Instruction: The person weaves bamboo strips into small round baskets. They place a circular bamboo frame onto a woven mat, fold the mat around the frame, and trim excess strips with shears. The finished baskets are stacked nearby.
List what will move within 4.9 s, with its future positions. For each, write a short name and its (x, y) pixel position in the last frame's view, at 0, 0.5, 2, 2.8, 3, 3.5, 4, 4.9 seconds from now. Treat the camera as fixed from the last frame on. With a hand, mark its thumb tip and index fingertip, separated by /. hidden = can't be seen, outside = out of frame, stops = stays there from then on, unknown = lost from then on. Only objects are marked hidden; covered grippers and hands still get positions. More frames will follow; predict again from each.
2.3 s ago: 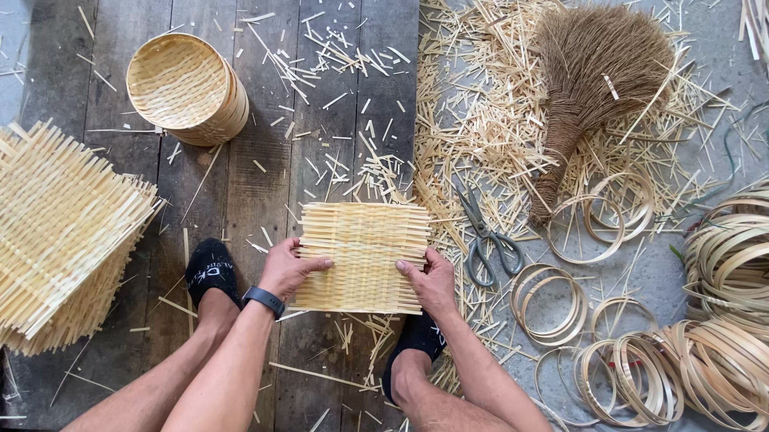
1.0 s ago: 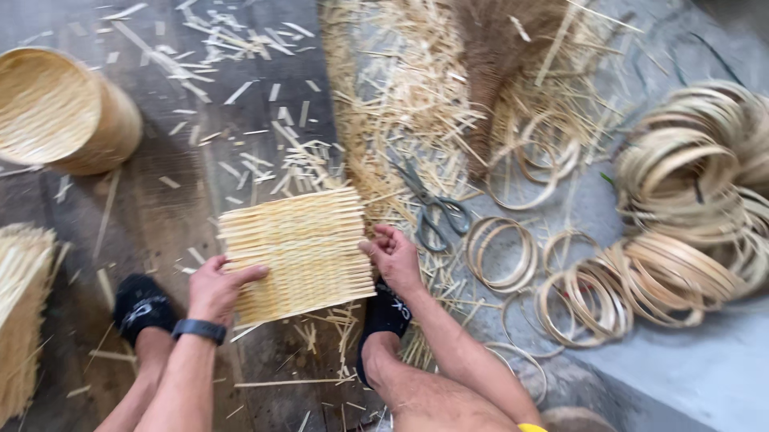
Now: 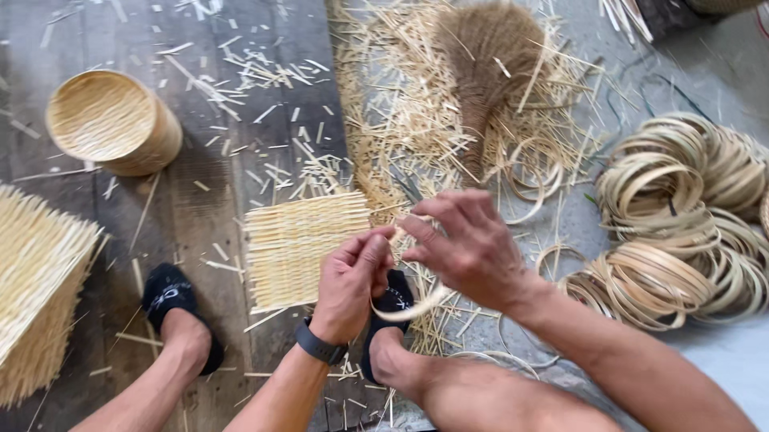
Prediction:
bamboo ring frame: (411, 269) (403, 351) (318, 252) (323, 251) (324, 252) (326, 255) (327, 257) (328, 264)
left hand: (379, 241)/(391, 230) (333, 247)/(335, 303) (258, 227)/(267, 235) (285, 252)/(277, 247) (287, 253)/(277, 248) (288, 258)/(280, 254) (285, 257)/(279, 251) (316, 218)/(318, 220)
right hand: (403, 260)/(413, 234) (357, 302)/(349, 291) (364, 240)/(363, 235) (360, 244)/(364, 238) (362, 242)/(365, 236) (363, 243)/(367, 238) (352, 247)/(361, 225) (331, 215)/(339, 219)

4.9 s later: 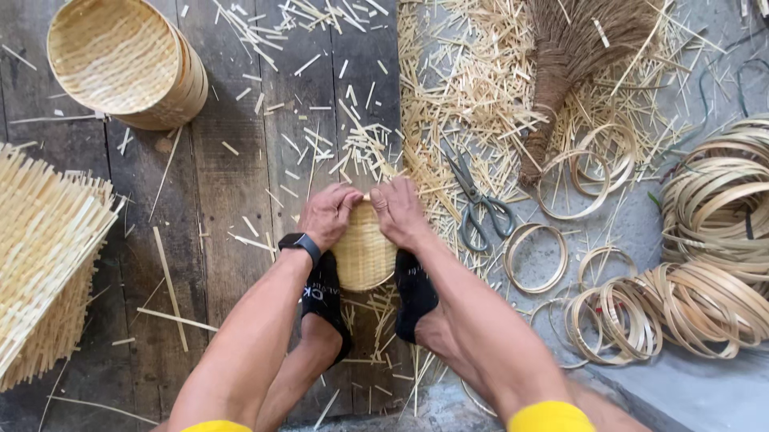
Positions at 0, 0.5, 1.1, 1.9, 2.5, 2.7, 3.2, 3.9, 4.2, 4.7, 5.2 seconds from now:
woven bamboo mat: (362, 246) (362, 243) (360, 228) (364, 215) (356, 218) (362, 221) (371, 224) (377, 229) stops
bamboo ring frame: (362, 244) (362, 244) (364, 234) (371, 227) (361, 230) (366, 229) (374, 235) stops
metal shears: (476, 202) (476, 202) (481, 207) (465, 234) (430, 252) (447, 249) (440, 234) (428, 227) (426, 224) (431, 224) (435, 226)
round wooden mold with block handle: hidden hidden (363, 233) (373, 225) (365, 229) (371, 229) (378, 233) stops
left hand: (357, 196)/(359, 197) (359, 195)/(359, 192) (376, 274)/(359, 250) (392, 246)/(394, 201) (384, 251)/(367, 204) (384, 255)/(375, 206) (393, 259)/(385, 208) (378, 267)/(400, 217) (389, 260)/(369, 204) (382, 272)/(387, 209) (387, 260)/(385, 208)
right hand: (375, 195)/(381, 196) (398, 183)/(390, 195) (478, 244)/(491, 228) (447, 255)/(455, 256) (416, 271)/(427, 280) (433, 263)/(455, 254) (451, 241)/(464, 234) (444, 236)/(457, 233) (441, 235)/(457, 225) (450, 231)/(457, 223) (455, 230)/(457, 222)

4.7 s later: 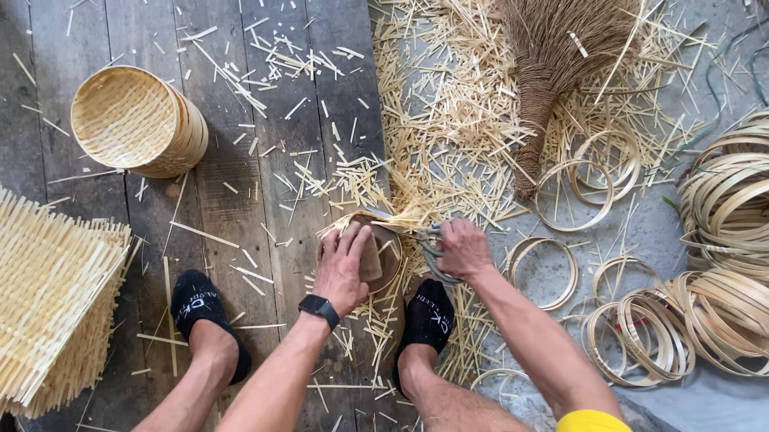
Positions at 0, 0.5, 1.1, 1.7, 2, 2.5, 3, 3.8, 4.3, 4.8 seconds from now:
bamboo ring frame: (362, 253) (360, 250) (358, 249) (352, 247) (354, 252) (354, 252) (360, 254) (370, 268) stops
metal shears: (421, 235) (426, 237) (421, 234) (430, 234) (424, 239) (436, 238) (427, 238) (467, 223) stops
round wooden mold with block handle: (364, 254) (363, 250) (361, 250) (353, 247) (355, 252) (355, 252) (361, 253) (368, 270) stops
left hand: (367, 285)/(367, 225) (372, 274)/(364, 224) (363, 273)/(356, 223) (383, 267)/(366, 226) (377, 273)/(371, 230) (375, 274)/(371, 228) (386, 279)/(383, 234) (372, 253)/(321, 226) (369, 165)/(362, 154) (355, 236)/(349, 230)
right hand: (443, 241)/(449, 233) (448, 239)/(450, 232) (445, 238)/(451, 233) (445, 243)/(453, 224) (443, 242)/(449, 238) (449, 250)/(462, 232) (448, 247)/(456, 244) (468, 253)/(493, 233) (395, 256)/(398, 253) (394, 254)/(396, 251)

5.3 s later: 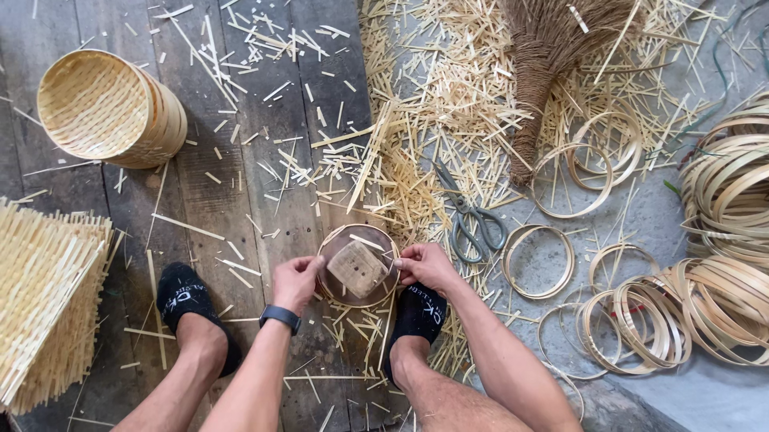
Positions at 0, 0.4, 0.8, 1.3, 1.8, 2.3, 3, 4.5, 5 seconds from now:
woven bamboo mat: hidden hidden hidden (345, 258) (336, 246) (299, 242) (44, 89) (93, 109) (93, 104)
bamboo ring frame: (358, 265) (357, 267) (354, 266) (346, 257) (337, 245) (300, 243) (53, 89) (98, 109) (96, 104)
round wooden mold with block handle: (358, 266) (357, 264) (354, 264) (366, 260) (374, 260) (398, 268) (392, 272) (306, 265) (306, 265)
left hand: (322, 261)/(318, 258) (324, 259)/(318, 258) (341, 285)/(345, 282) (333, 255)/(335, 238) (300, 223)/(311, 250) (350, 268)/(332, 239) (113, 140)/(123, 127) (74, 130)/(106, 129) (66, 118)/(111, 125)
right hand: (396, 260)/(398, 260) (396, 257)/(397, 261) (392, 269)/(393, 273) (361, 296)/(384, 226) (382, 271)/(380, 236) (416, 281)/(407, 249) (410, 282)/(408, 250) (171, 74)/(182, 82) (177, 69)/(184, 78)

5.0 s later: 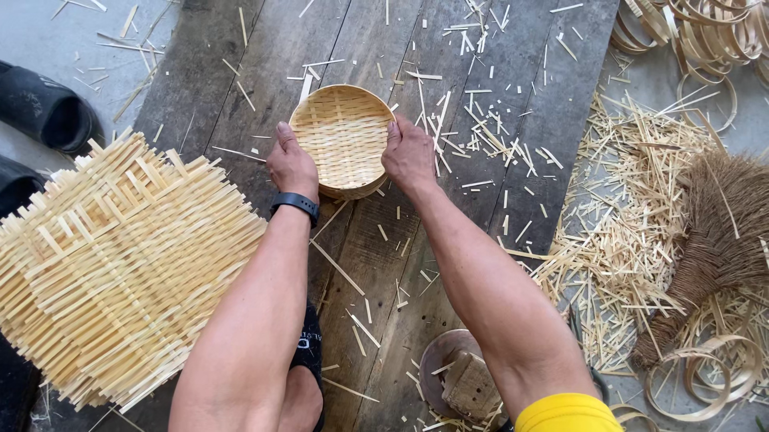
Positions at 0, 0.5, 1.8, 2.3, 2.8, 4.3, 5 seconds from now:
woven bamboo mat: (126, 266) (126, 266) (126, 266) (97, 257) (97, 267) (480, 362) (488, 364)
left hand: (280, 118)/(296, 131) (284, 101)/(249, 100) (306, 280)/(270, 234) (177, 306)/(130, 249) (160, 312)/(129, 284) (411, 326)/(398, 304) (437, 372)/(429, 367)
right hand: (394, 121)/(388, 126) (455, 188)/(453, 185) (481, 361)/(467, 363) (482, 359)/(468, 351) (483, 359)/(470, 350) (493, 350)/(495, 331) (495, 344)/(498, 329)

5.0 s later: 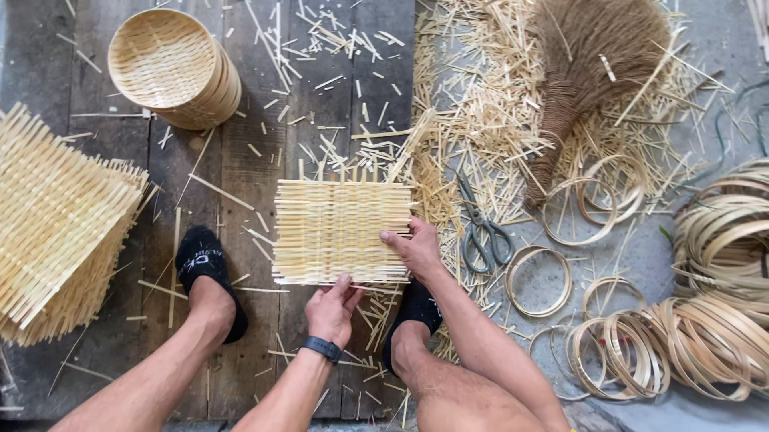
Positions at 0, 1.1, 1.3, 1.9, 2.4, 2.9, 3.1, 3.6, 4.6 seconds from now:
woven bamboo mat: (342, 233) (370, 225) stops
bamboo ring frame: (538, 281) (580, 268) (570, 223) (465, 354) (437, 329) (398, 244) (396, 247) (384, 250) (367, 226)
left hand: (344, 276)/(341, 276) (433, 298)/(428, 290) (495, 263)/(494, 238) (386, 220)/(396, 253) (351, 198)/(362, 256) (312, 171)/(314, 199) (323, 171)/(313, 205) (318, 180)/(304, 209) (328, 222)/(322, 216)
right hand: (384, 235)/(387, 223) (543, 258)/(542, 261) (521, 252)/(517, 252) (410, 269)/(424, 263) (371, 254)/(381, 252) (451, 185)/(437, 212) (439, 182)/(451, 218) (419, 196)/(431, 231) (409, 221)/(414, 216)

